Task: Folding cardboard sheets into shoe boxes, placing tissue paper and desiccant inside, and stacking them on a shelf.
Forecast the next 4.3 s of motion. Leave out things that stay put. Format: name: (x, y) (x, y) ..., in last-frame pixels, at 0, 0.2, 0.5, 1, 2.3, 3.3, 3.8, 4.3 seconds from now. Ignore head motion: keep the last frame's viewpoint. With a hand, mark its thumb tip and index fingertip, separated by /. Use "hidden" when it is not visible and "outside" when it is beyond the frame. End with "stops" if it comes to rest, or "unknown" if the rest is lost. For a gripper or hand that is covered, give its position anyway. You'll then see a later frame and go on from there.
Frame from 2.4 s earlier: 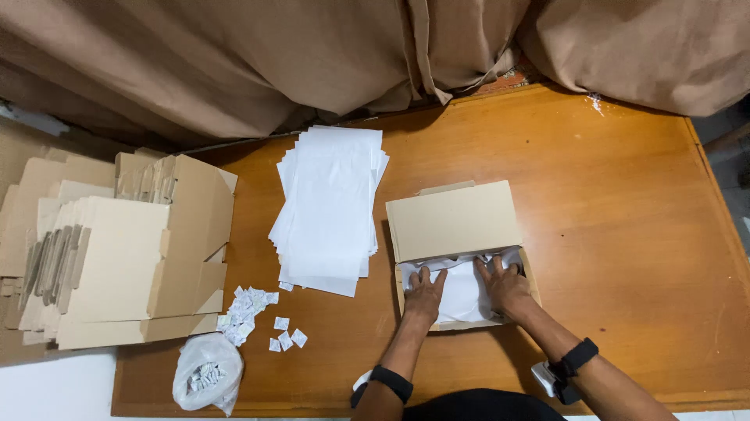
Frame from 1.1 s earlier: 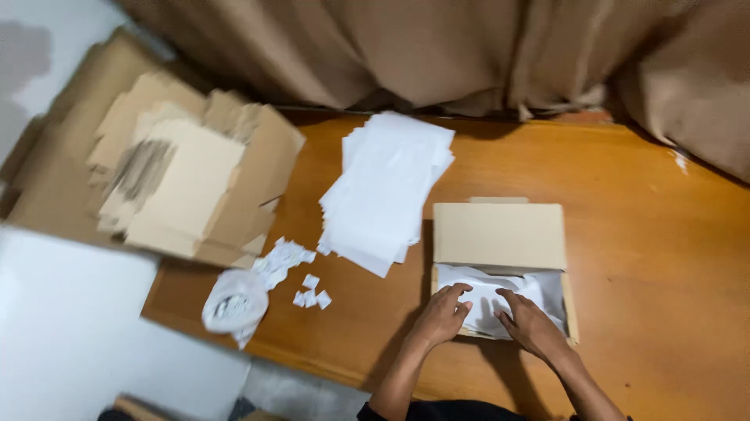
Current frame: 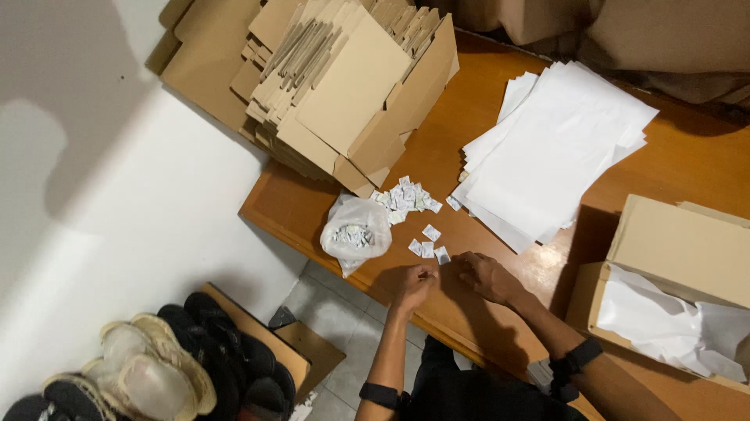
brown cardboard shoe box: (674, 287) (674, 287) (674, 287) (674, 287) (674, 287) (662, 304) (659, 302) (641, 336)
small white desiccant packet: (442, 255) (440, 256) (435, 260) (443, 264) (658, 350) (672, 343) (672, 343) hidden
left hand: (436, 274)/(435, 275) (434, 272)/(432, 277) (435, 275)/(435, 279) (440, 268)/(438, 264) (657, 346)/(656, 343) (606, 310)/(604, 294) (637, 278)/(613, 244) (632, 277)/(615, 280)
right hand: (461, 277)/(459, 259) (450, 267)/(447, 250) (442, 264)/(435, 245) (448, 266)/(449, 257) (676, 355)/(669, 349) (737, 371)/outside outside outside

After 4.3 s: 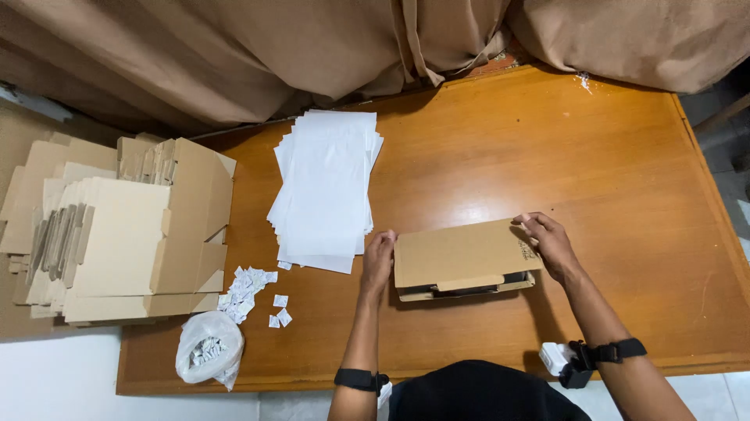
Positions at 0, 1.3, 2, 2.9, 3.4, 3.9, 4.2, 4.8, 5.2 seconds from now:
brown cardboard shoe box: (463, 258) (458, 263) (460, 266) hidden hidden outside outside outside hidden
left hand: (391, 232)/(399, 238) (441, 305)/(416, 262) (437, 300)/(414, 265) unknown
right hand: (528, 214)/(516, 222) (486, 304)/(486, 267) (489, 297)/(490, 275) unknown

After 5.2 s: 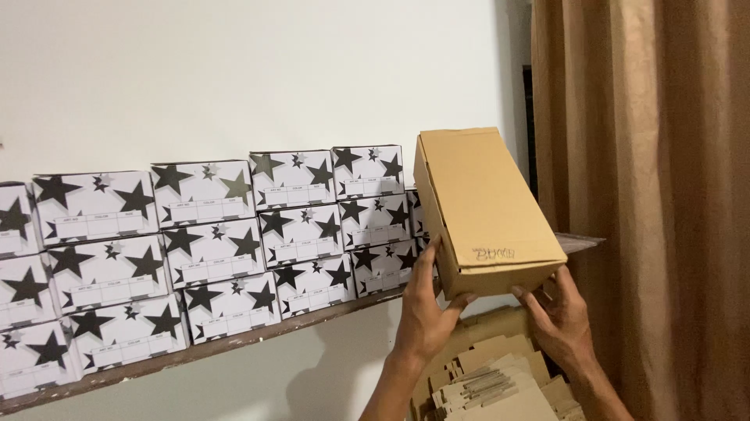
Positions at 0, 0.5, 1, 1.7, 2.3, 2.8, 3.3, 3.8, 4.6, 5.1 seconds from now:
brown cardboard shoe box: (485, 213) (435, 166) (418, 160) (418, 152) (415, 157) (397, 165) hidden hidden hidden hidden
foldable cardboard shoe box blank: (516, 407) (516, 407) (516, 407) (516, 407) (516, 407) (516, 407) (516, 407) (516, 407) (503, 386) (514, 396)
left hand: (477, 297)/(440, 238) (422, 219)/(400, 179) (412, 188)/(393, 162) (411, 179)/(399, 162) (413, 189)/(397, 176) (407, 264)/(396, 246) outside outside outside outside
right hand: (519, 291)/(531, 257) (462, 210)/(481, 182) (449, 180)/(469, 158) (437, 179)/(468, 154) (426, 189)/(447, 170) (425, 241)/(441, 213) outside outside outside outside

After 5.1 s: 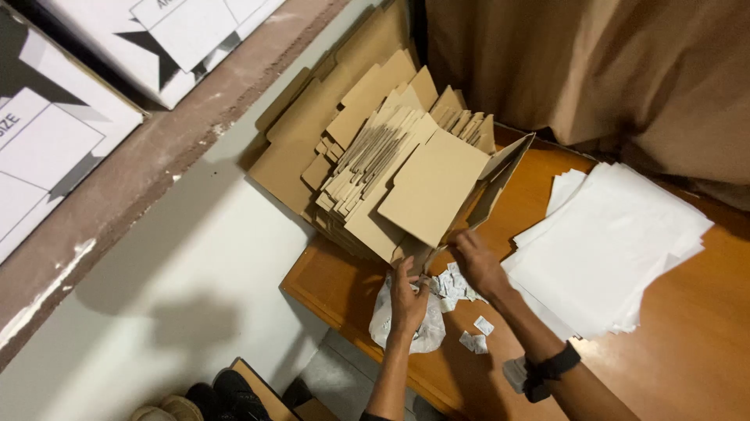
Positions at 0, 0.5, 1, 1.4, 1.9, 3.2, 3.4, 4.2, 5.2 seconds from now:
foldable cardboard shoe box blank: (451, 193) (603, 332) outside hidden hidden outside outside outside outside
left hand: (427, 282)/(411, 258) (489, 356)/(465, 292) outside/(568, 420) outside outside outside outside outside outside
right hand: (451, 251)/(450, 242) (619, 286)/(613, 277) outside outside outside outside outside outside outside

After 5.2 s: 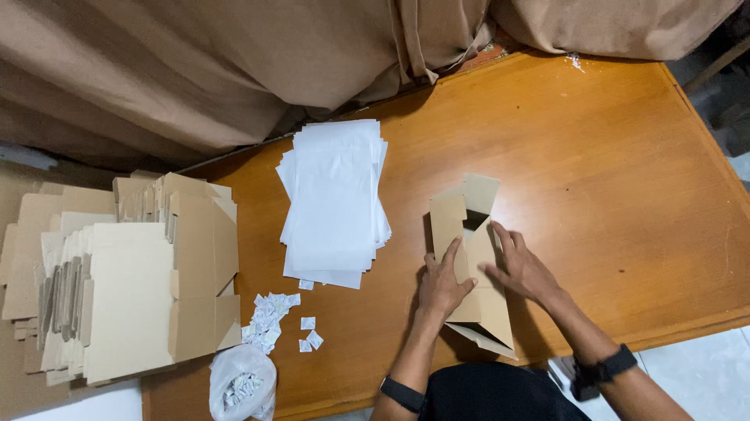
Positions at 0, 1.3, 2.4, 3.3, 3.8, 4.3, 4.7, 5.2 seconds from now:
foldable cardboard shoe box blank: (471, 267) (466, 251) (469, 258) stops
left hand: (475, 284)/(455, 236) (470, 280)/(450, 240) (469, 277)/(450, 240) (470, 253)/(434, 228) (460, 248)/(427, 225) stops
right hand: (479, 270)/(496, 221) (487, 293)/(488, 258) (482, 292)/(480, 278) (476, 222)/(487, 190) (469, 226)/(457, 216) (466, 235)/(459, 223) (469, 240)/(459, 227) (479, 287)/(480, 277)

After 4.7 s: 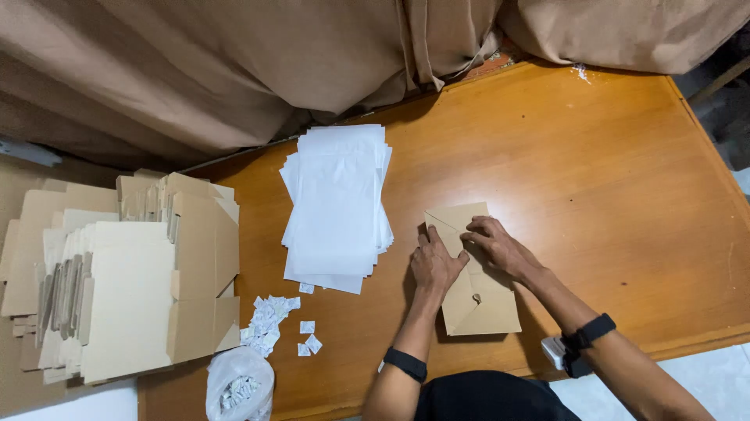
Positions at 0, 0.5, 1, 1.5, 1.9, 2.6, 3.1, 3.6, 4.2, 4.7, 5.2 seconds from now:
foldable cardboard shoe box blank: (472, 270) (472, 268) (472, 269) (470, 267) (474, 269) (469, 237) (460, 246) (468, 250) stops
left hand: (466, 254)/(431, 230) (464, 254)/(430, 230) (464, 253)/(429, 229) (466, 251)/(432, 231) (470, 227)/(439, 196) (434, 234)/(394, 211) (432, 312)/(388, 263) (447, 309)/(399, 270) (441, 303)/(391, 272) (418, 343)/(369, 323) (401, 365)/(351, 348)
right hand: (473, 249)/(464, 236) (483, 297)/(484, 287) (486, 292)/(492, 289) (478, 292)/(495, 262) (505, 291)/(517, 293) (509, 269)/(536, 233) (516, 287)/(534, 266) (518, 305)/(544, 266) (521, 300)/(549, 251) (451, 323)/(441, 266) (422, 342)/(405, 289)

